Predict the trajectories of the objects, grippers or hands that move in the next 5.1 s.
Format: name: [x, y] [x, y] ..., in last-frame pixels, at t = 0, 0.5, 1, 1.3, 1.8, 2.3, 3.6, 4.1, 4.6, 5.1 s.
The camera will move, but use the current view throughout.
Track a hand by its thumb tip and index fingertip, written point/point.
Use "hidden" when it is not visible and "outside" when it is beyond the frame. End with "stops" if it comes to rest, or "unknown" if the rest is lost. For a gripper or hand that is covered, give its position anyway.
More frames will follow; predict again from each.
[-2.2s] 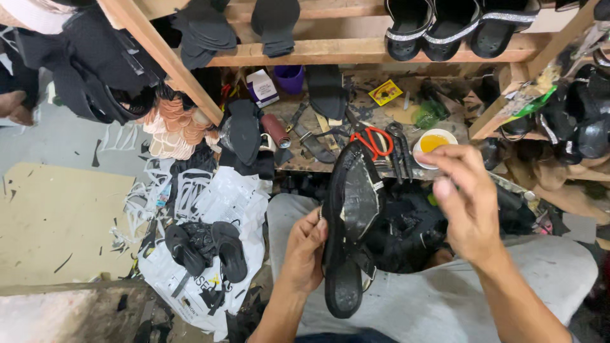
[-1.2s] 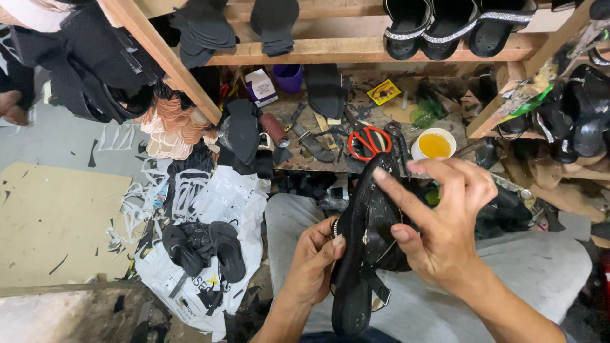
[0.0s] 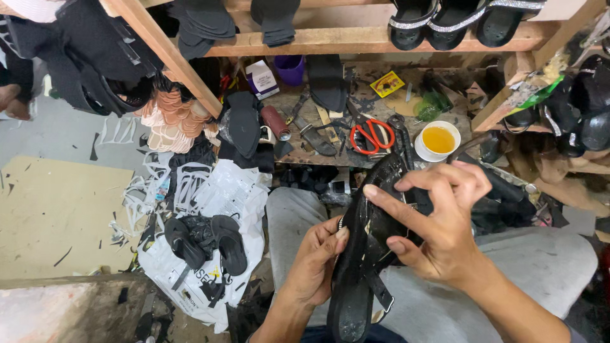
black sandal with rhinestone strap: [364, 248] [351, 218] [330, 201] [348, 227] [363, 234] [367, 239] [364, 234] [366, 233] [365, 239] [376, 251]
left hand: [345, 230]/[363, 222] [347, 222]/[348, 221] [325, 222]/[328, 220] [319, 205]/[339, 203] [341, 211]/[361, 207] [347, 218]/[358, 218] [337, 204]/[358, 201] [337, 204]/[358, 201] [340, 210]/[360, 209] [347, 229]/[373, 224]
right hand: [383, 249]/[372, 200] [465, 195]/[427, 170] [423, 151]/[432, 136] [430, 146]/[434, 149] [375, 248]/[367, 181] [395, 235]/[368, 184] [380, 277]/[362, 228] [374, 286]/[357, 236] [381, 265]/[362, 224] [423, 173]/[413, 133]

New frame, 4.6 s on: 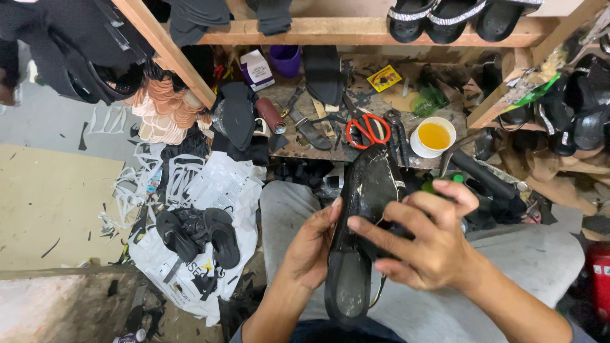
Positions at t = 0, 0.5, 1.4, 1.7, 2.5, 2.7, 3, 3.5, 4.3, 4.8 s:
black sandal with rhinestone strap: [359, 233] [370, 246] [367, 222] [338, 210] [350, 179] [352, 179] [356, 181] [361, 183] [357, 186] [360, 192]
left hand: [335, 205]/[355, 203] [342, 224]/[368, 219] [348, 219]/[366, 214] [307, 202]/[329, 205] [315, 179]/[341, 181] [317, 178]/[341, 180] [316, 178]/[343, 178] [320, 179]/[348, 176] [321, 174]/[343, 177] [272, 200]/[336, 177]
right hand: [375, 260]/[357, 219] [420, 168]/[411, 128] [440, 136]/[445, 116] [428, 146]/[438, 144] [351, 251]/[345, 196] [347, 245]/[348, 195] [353, 243]/[343, 199] [361, 264]/[347, 223] [385, 261]/[376, 221] [418, 217]/[424, 154]

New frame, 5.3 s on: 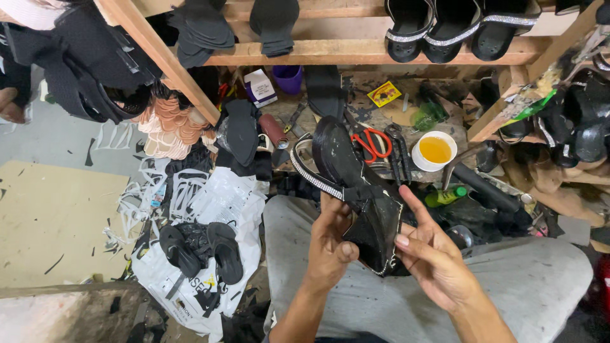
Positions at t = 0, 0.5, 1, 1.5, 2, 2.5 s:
black sandal with rhinestone strap: [357, 195] [320, 204] [343, 233] [355, 229] stops
left hand: [353, 249]/[348, 188] [293, 208]/[315, 176] [319, 233]/[342, 196] [343, 236]/[348, 204] [342, 239]/[350, 208] [341, 242]/[349, 209]
right hand: [400, 240]/[400, 192] [422, 183]/[420, 156] [442, 173]/[438, 173] [362, 231]/[371, 171] [349, 234]/[377, 169] [351, 228]/[358, 168]

